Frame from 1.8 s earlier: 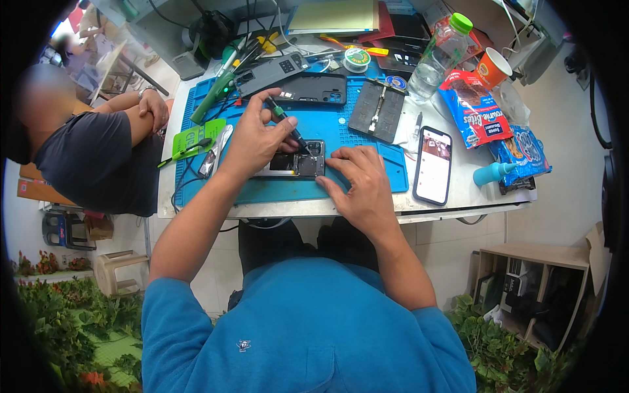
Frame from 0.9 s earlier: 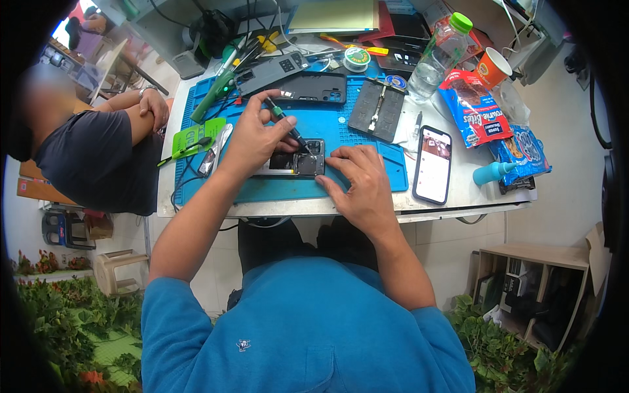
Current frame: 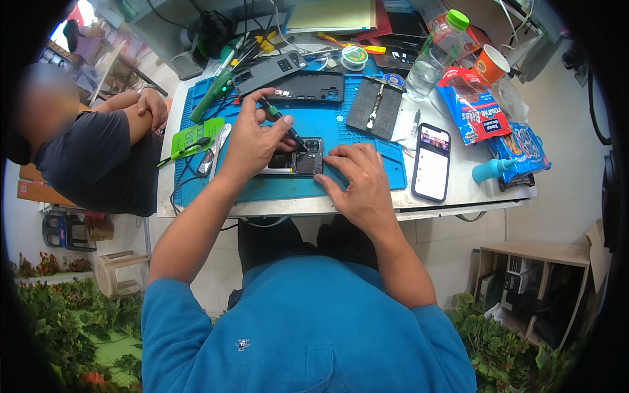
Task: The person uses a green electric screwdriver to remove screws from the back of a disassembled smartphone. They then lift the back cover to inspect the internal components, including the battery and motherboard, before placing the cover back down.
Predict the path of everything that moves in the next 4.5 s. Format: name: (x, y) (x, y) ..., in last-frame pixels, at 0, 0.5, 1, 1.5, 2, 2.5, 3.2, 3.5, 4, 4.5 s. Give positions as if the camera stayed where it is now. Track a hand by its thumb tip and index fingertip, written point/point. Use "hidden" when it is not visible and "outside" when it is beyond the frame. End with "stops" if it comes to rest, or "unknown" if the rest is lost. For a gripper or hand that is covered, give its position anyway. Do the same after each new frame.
green and black screwdriver: (280, 120) (279, 121) (279, 122) (275, 121) (279, 126) (305, 156) (306, 141) stops
left hand: (291, 117)/(274, 92) (292, 126)/(274, 93) (293, 128)/(274, 94) (289, 124)/(268, 94) (298, 137)/(278, 102) (300, 162)/(321, 140) (309, 145)/(319, 133) (311, 140)/(328, 121) (317, 138)/(329, 122) (311, 154)/(329, 120)
right hand: (321, 178)/(328, 161) (321, 179)/(328, 161) (321, 179)/(329, 161) (321, 178)/(327, 161) (321, 179)/(328, 161) (321, 178)/(328, 161) (321, 178)/(328, 161) (320, 179)/(325, 162) (299, 193)/(301, 167) (313, 182)/(319, 161)

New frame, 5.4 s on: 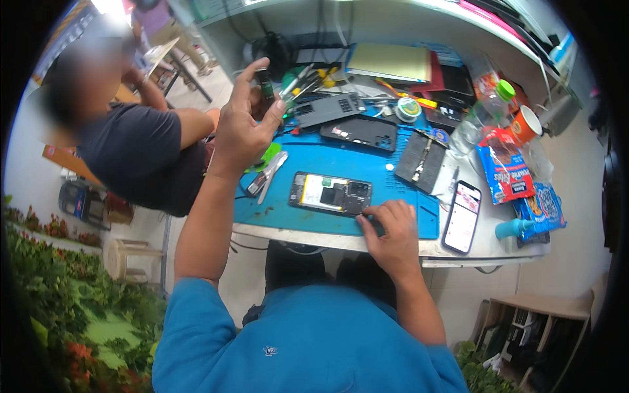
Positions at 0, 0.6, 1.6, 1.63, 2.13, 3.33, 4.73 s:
green and black screwdriver: (269, 93) (219, 184) (212, 204) (220, 210) (279, 218) (276, 182) (327, 124)
black charging cable: (241, 245) (219, 225) (252, 224) (254, 221) (289, 250) (242, 248) (221, 197)
left hand: (283, 105)/(267, 70) (234, 189)/(223, 181) (237, 210)/(229, 199) (245, 218)/(238, 203) (279, 221)/(285, 210) (285, 187)/(285, 178) (346, 141)/(339, 130)
right hand: (361, 220)/(366, 214) (366, 217)/(372, 210) (282, 246)/(284, 246) (284, 244)/(286, 243) (310, 223)/(305, 203) (366, 219)/(377, 186) (354, 215)/(373, 182)

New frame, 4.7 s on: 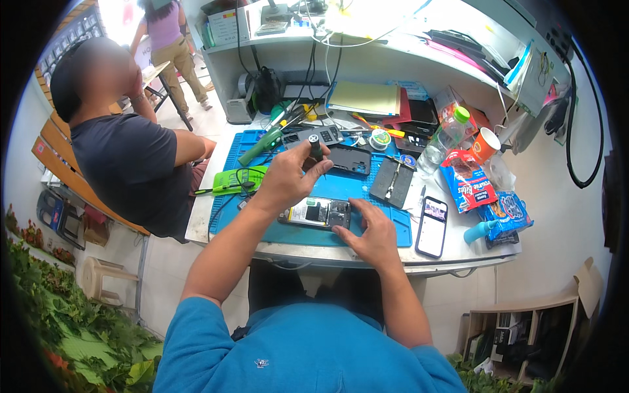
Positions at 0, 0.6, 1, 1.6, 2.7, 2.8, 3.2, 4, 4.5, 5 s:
green and black screwdriver: (314, 149) (300, 131) (302, 131) (306, 135) (305, 136) (305, 136) (305, 136) (283, 132) (271, 153) (279, 169)
opened Oppo smartphone: (316, 212) (317, 213) (315, 213) (315, 213) (315, 213) (315, 213) (315, 213) (314, 212) (323, 185) (325, 185)
black charging cable: (213, 218) (213, 218) (213, 218) (213, 218) (213, 218) (213, 218) (213, 218) (213, 218) (213, 218) (243, 206)
left hand: (331, 164)/(324, 155) (315, 143)/(309, 130) (316, 143)/(311, 131) (318, 146)/(313, 136) (317, 147)/(313, 138) (318, 146)/(313, 137) (318, 146)/(313, 137) (298, 133)/(298, 125) (280, 159)/(280, 149) (281, 179)/(282, 167)
right hand: (336, 231)/(352, 202) (350, 217)/(360, 205) (357, 204)/(357, 202) (354, 203)/(356, 202) (351, 205)/(356, 204) (351, 205)/(356, 204) (350, 205)/(356, 205) (337, 233)/(345, 203) (353, 182)/(354, 184) (356, 183)/(357, 181)

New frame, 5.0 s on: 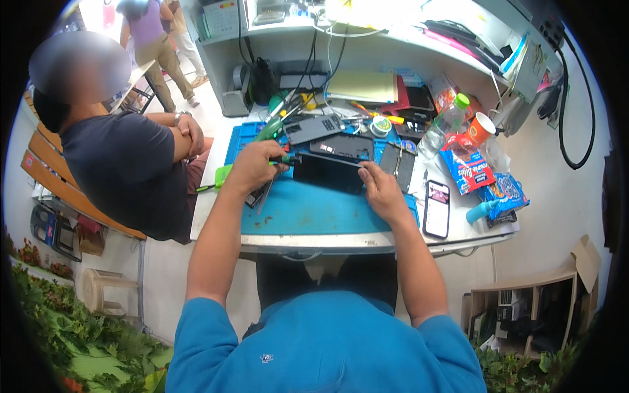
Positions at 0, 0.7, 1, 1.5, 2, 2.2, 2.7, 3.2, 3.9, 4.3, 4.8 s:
green and black screwdriver: (281, 160) (284, 189) (284, 190) (285, 189) (285, 187) (286, 185) (285, 188) (283, 192) (291, 207) (290, 206) (289, 199)
opened Oppo smartphone: (329, 174) (334, 179) (334, 179) (335, 180) (334, 180) (334, 180) (331, 185) (331, 178) (330, 186) stops
black charging cable: (252, 195) (293, 179) (294, 181) (294, 180) (293, 180) hidden hidden hidden (218, 223) (219, 220) (220, 218)
left hand: (284, 170)/(284, 158) (293, 184)/(293, 178) (291, 184)/(294, 178) (283, 185)/(294, 179) (286, 184)/(292, 177) (289, 184)/(292, 178) (287, 198)/(287, 186) (296, 192)/(290, 181) (285, 210)/(292, 201) (289, 209)/(291, 203) (297, 205)/(296, 191)
right hand: (360, 170)/(359, 168) (364, 166)/(361, 169) (364, 165)/(360, 168) (364, 165)/(360, 168) (364, 166)/(359, 170) (364, 167)/(359, 171) (363, 169)/(358, 172) (373, 163)/(364, 161) (363, 162)/(358, 163) stops

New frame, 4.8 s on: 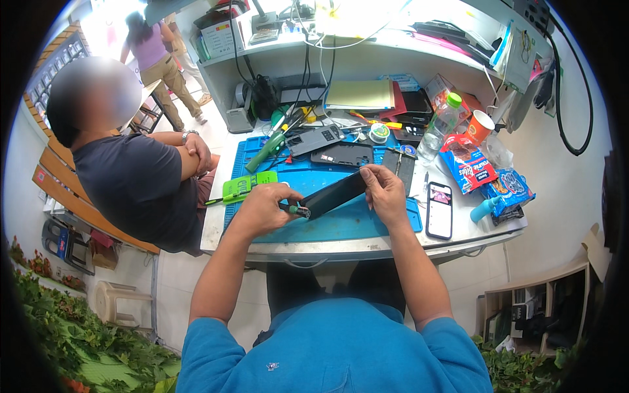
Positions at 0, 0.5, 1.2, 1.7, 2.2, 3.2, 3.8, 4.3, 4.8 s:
green and black screwdriver: (293, 208) (294, 203) (290, 140) (297, 146) (299, 149) (302, 153) (311, 160) stops
opened Oppo smartphone: (333, 196) (334, 194) (340, 115) (350, 132) (344, 132) (346, 131) (355, 125) stops
black charging cable: (227, 228) (228, 225) (300, 177) (308, 184) (308, 187) (309, 186) (315, 179) (276, 196) (275, 196)
left hand: (301, 214)/(299, 201) (304, 207)/(303, 198) (315, 140)/(316, 146) (319, 142)/(311, 147) (320, 146)/(311, 148) (324, 147)/(315, 149) (326, 170)/(317, 169) (330, 173)/(322, 169) (328, 178)/(322, 164)
right hand: (363, 169)/(359, 171) (363, 171)/(360, 172) (376, 99)/(329, 104) (386, 116)/(341, 114) (380, 116)/(338, 116) (383, 114)/(336, 118) (393, 114)/(346, 111) (395, 116)/(349, 111) (398, 115)/(356, 106)

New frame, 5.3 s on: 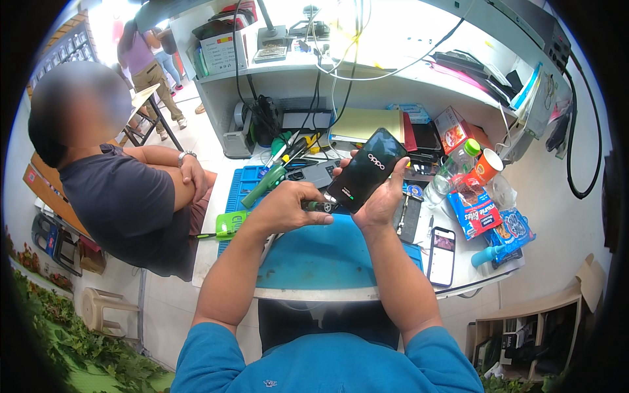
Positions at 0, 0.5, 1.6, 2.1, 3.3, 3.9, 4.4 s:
green and black screwdriver: (314, 206) (299, 192) (308, 261) (253, 244) (232, 251) stops
opened Oppo smartphone: (368, 170) (367, 170) (339, 238) (338, 250) (336, 250) stops
black charging cable: (274, 239) (309, 221) (222, 262) (279, 255) stops
left hand: (332, 224)/(326, 207) (327, 201)/(317, 196) (305, 247)/(313, 241) (270, 249)/(272, 237) (233, 246)/(244, 239) (226, 242)/(240, 233) (222, 241)/(238, 233)
right hand: (412, 159)/(362, 150) (411, 160)/(360, 150) (414, 173)/(408, 148) (352, 263)/(363, 224) (350, 266)/(361, 230) stops

